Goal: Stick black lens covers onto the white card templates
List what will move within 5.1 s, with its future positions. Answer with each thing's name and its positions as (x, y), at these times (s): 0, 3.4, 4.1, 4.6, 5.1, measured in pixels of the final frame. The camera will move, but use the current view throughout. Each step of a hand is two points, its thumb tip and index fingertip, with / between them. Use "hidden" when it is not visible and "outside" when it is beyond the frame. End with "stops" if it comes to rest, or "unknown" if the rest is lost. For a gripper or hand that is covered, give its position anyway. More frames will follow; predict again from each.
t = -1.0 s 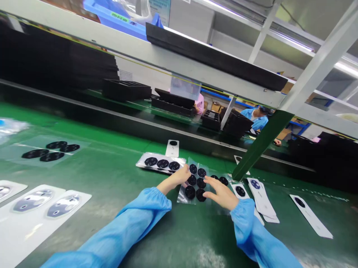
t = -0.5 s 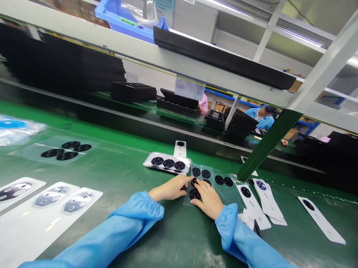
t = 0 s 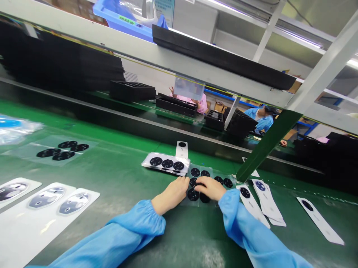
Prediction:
right hand: (196, 187)/(197, 180) (210, 167)/(210, 166) (210, 167)/(211, 165) (207, 172)/(207, 167) (203, 186)/(203, 187)

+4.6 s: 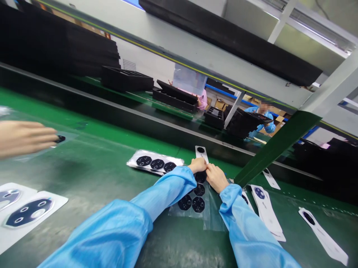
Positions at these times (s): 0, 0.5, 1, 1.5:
right hand: (203, 175)/(203, 170) (197, 192)/(196, 193) (200, 193)/(193, 191) (189, 181)/(187, 172)

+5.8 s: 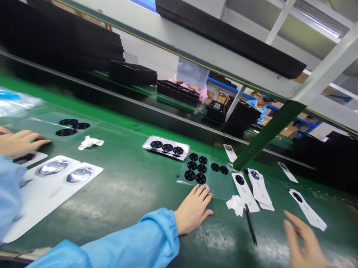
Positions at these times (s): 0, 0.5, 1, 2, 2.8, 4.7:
left hand: (214, 213)/(214, 197) (179, 176)/(182, 176) (176, 167)/(176, 163) (182, 186)/(184, 181) (181, 190)/(184, 182) (183, 194)/(193, 193)
right hand: (273, 218)/(271, 206) (207, 193)/(203, 188) (204, 195)/(201, 190) (206, 194)/(203, 187) (207, 193)/(203, 188) unknown

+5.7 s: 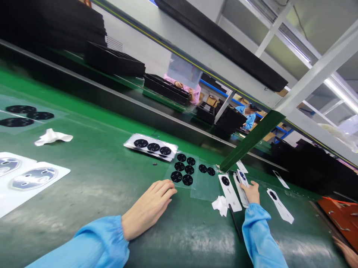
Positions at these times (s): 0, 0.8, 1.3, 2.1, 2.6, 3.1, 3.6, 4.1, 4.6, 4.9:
white card template: hidden (162, 234) (137, 241) (140, 231) (140, 231) (120, 233) (106, 236) stops
white card template: hidden hidden hidden (169, 241) (167, 250) (155, 245) (145, 238) stops
white card template: hidden hidden hidden hidden (190, 250) (175, 249) (172, 241) (174, 244) (174, 244) (173, 239)
white card template: (244, 186) (178, 229) (185, 234) (189, 246) (208, 247) (194, 245) (194, 251) (203, 248) stops
left hand: (169, 197)/(179, 195) (169, 219)/(179, 218) (145, 212)/(146, 191) (180, 231)/(184, 220) (161, 259)/(174, 229) outside/(164, 244) outside/(179, 255) outside/(173, 258) outside/(174, 259) outside/(198, 260)
right hand: (246, 182)/(249, 180) (173, 232)/(186, 209) (174, 240)/(185, 224) (197, 237)/(193, 236) (212, 238)/(209, 235) (201, 233)/(199, 233) (206, 232)/(203, 247) (213, 229)/(212, 232) (206, 250)/(201, 237) (213, 239)/(207, 228)

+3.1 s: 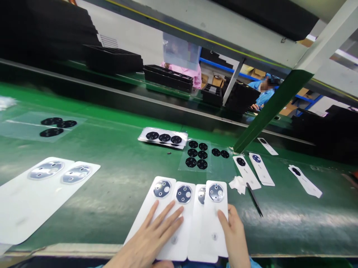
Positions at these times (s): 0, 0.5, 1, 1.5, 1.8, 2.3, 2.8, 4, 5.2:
white card template: (150, 211) (142, 211) stops
white card template: (179, 220) (170, 214) stops
white card template: (197, 222) (194, 216) (196, 218) (197, 218) (195, 213) stops
white card template: (215, 218) (215, 223) (224, 219) (221, 220) (222, 215) stops
small dark sticky piece: (169, 153) (169, 153) (169, 153) (169, 153) (169, 153) (169, 153) hidden (220, 192) (219, 194)
left hand: (176, 266)/(187, 219) (183, 267)/(202, 227) (178, 259)/(198, 228) (189, 261)/(199, 229) (218, 262)/(220, 230) (222, 254)/(220, 229) (223, 243)/(219, 232) (169, 195)/(180, 192) (171, 195)/(178, 193)
right hand: (219, 209)/(218, 208) (224, 208)/(223, 220) (231, 205)/(231, 207) (226, 222)/(220, 212) (231, 214)/(225, 204) (225, 173)/(222, 174) (160, 150)/(161, 144) (224, 199)/(222, 200) (223, 202)/(220, 201)

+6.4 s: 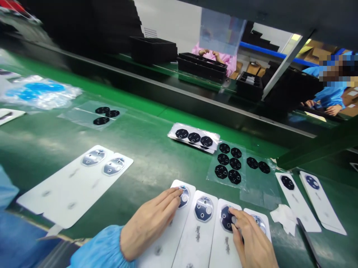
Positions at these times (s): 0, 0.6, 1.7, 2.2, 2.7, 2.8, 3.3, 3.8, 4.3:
small dark sticky piece: (229, 211) (228, 208) hidden hidden hidden outside (267, 234) (262, 235) (261, 224)
left hand: (171, 206)/(182, 201) (168, 203)/(185, 198) outside/(229, 254) unknown
right hand: (235, 228)/(231, 225) (234, 226)/(228, 222) (291, 255)/outside outside unknown

